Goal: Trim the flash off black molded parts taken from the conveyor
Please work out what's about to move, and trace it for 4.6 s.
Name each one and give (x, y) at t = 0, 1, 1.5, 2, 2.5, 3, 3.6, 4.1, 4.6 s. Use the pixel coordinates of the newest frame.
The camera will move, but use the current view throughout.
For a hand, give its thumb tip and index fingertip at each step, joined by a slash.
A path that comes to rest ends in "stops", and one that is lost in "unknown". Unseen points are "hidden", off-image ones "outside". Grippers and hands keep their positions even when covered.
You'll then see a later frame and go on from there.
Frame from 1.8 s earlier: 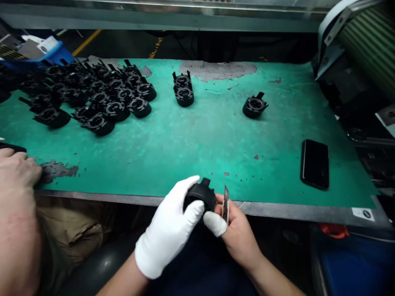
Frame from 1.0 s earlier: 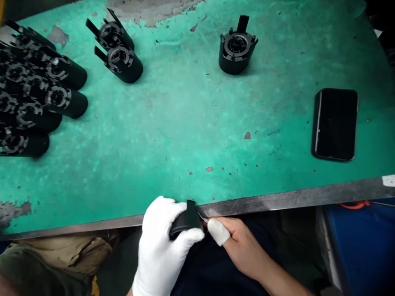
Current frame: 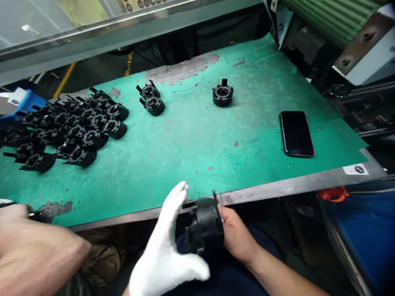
black round molded part: (206, 228) (192, 221) (190, 222) (192, 228) (194, 229) (192, 225) stops
slim utility knife: (216, 212) (208, 207) (209, 209) (208, 211) (209, 210) (212, 211) (210, 212) stops
right hand: (205, 218)/(198, 221) (213, 209)/(209, 225) (214, 211)/(213, 228) (213, 212)/(210, 227) (213, 209)/(218, 227) (216, 211)/(210, 227) (215, 212)/(210, 228) stops

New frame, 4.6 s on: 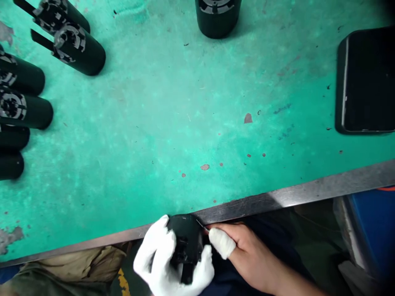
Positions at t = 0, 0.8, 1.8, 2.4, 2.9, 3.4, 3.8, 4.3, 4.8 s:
black round molded part: (185, 243) (175, 249) (160, 240) outside (44, 58) stops
black round molded part: (218, 13) (218, 13) (218, 13) (218, 13) (190, 40) (185, 182) (187, 183) (149, 156) (166, 160)
slim utility knife: (207, 230) (219, 241) (223, 240) (216, 111) outside (213, 216) (240, 141) (188, 160) (224, 89)
left hand: (199, 238)/(177, 235) (184, 278)/(150, 252) outside/(111, 243) outside (84, 128)/(80, 108) (191, 216)/(151, 173) (190, 215)/(156, 176) (143, 189)/(73, 129) (142, 188)/(129, 134)
right hand: (212, 233)/(211, 253) (201, 270)/(198, 259) (203, 279)/(196, 229) unknown

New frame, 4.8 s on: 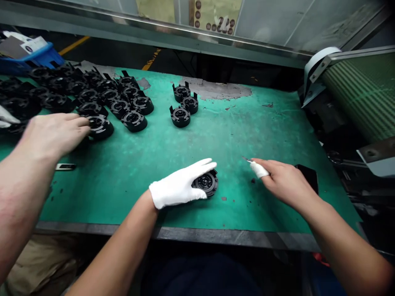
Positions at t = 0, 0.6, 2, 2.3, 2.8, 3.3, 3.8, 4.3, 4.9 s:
black round molded part: (206, 183) (206, 180) (206, 187) (207, 186) (207, 188) (207, 188) (208, 188) (206, 199) (209, 197)
slim utility knife: (251, 162) (228, 164) (218, 191) (219, 190) (220, 192) (221, 192) (224, 188) (218, 200) (220, 195)
left hand: (204, 190)/(211, 163) (216, 193)/(206, 161) (222, 198)/(205, 168) (222, 198)/(205, 169) (221, 198)/(208, 170) (223, 198)/(207, 172) (223, 199)/(208, 172) (220, 224)/(204, 170) (225, 209)/(207, 175)
right hand: (261, 173)/(251, 163) (243, 167)/(233, 161) (239, 204)/(222, 187) (240, 208)/(224, 187) (239, 205)/(224, 191) (239, 205)/(227, 188) (240, 202)/(228, 186) (230, 205)/(221, 200) (232, 204)/(222, 196)

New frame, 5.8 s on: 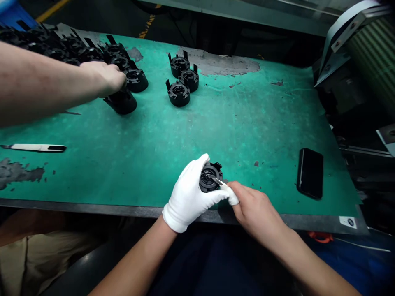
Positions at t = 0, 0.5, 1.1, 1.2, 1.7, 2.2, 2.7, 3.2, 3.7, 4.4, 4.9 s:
black round molded part: (210, 178) (210, 177) (211, 177) (210, 177) (211, 178) (211, 176) (210, 177) (210, 180) (218, 181) (215, 181) (215, 183)
slim utility knife: (221, 183) (221, 184) (219, 185) (219, 186) (226, 180) (225, 170) (227, 182) (221, 184) (232, 177) (232, 186) (222, 196)
left hand: (229, 193)/(206, 156) (228, 192)/(206, 157) (228, 193)/(208, 157) (228, 194)/(208, 157) (229, 195)/(209, 158) (229, 194)/(210, 158) (228, 192)/(210, 159) (228, 194)/(201, 163) (230, 201)/(203, 163) (231, 198)/(212, 165) (235, 200)/(209, 169)
right hand: (237, 198)/(226, 194) (231, 198)/(223, 197) (231, 199)/(223, 197) (234, 197)/(224, 194) (244, 191)/(233, 189) (245, 176)/(236, 175) (241, 197)/(230, 192) (234, 198)/(223, 196) (245, 183)/(233, 177) (247, 202)/(232, 188) (240, 205)/(228, 195)

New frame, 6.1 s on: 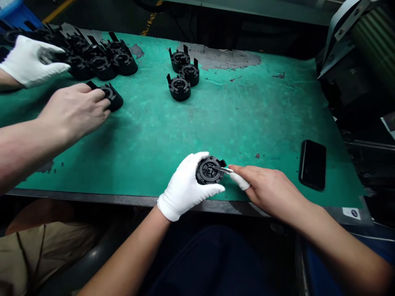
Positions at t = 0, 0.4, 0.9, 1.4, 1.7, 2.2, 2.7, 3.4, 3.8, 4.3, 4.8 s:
black round molded part: (209, 171) (210, 172) (210, 174) (211, 174) (212, 173) (213, 172) (212, 165) (217, 170) (218, 170) (217, 172) (208, 163)
slim utility knife: (228, 170) (226, 179) (222, 175) (223, 172) (227, 171) (233, 179) (227, 175) (234, 183) (233, 186) (230, 183) (245, 176)
left hand: (224, 190)/(209, 155) (226, 188)/(208, 157) (228, 185)/(212, 166) (227, 185)/(209, 162) (229, 185)/(209, 164) (230, 183)/(210, 164) (219, 188)/(219, 152) (233, 184)/(213, 157) (234, 187)/(214, 157) (236, 188)/(218, 158) (212, 168)/(204, 139)
right hand: (247, 183)/(230, 168) (239, 196)/(225, 182) (237, 183)/(227, 175) (239, 180)/(228, 170) (241, 181)/(230, 171) (247, 187)/(236, 177) (247, 176)/(232, 172) (247, 194)/(234, 186) (247, 196)/(233, 189) (247, 193)/(233, 190) (257, 184)/(242, 178)

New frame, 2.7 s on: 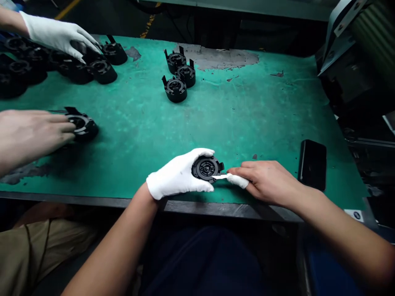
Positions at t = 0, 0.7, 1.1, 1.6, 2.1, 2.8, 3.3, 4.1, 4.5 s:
black round molded part: (207, 168) (212, 173) (213, 173) (213, 175) (203, 165) (210, 165) stops
slim utility knife: (223, 177) (231, 186) (230, 188) (226, 185) (242, 178) (225, 162) (221, 166) (221, 163) (227, 174)
left hand: (214, 191)/(214, 154) (229, 187)/(209, 160) (230, 190)/(210, 159) (232, 191)/(213, 160) (206, 171)/(199, 141) (215, 176)/(208, 146) (217, 176)/(204, 148) (217, 174)/(205, 150) (213, 179)/(213, 148)
right hand: (244, 179)/(228, 174) (244, 197)/(231, 189) (244, 199)/(229, 191) (244, 196)/(230, 192) (253, 186)/(239, 181) (237, 167)/(227, 160) (232, 171)/(225, 165) (234, 169)/(227, 162) (238, 181)/(229, 179)

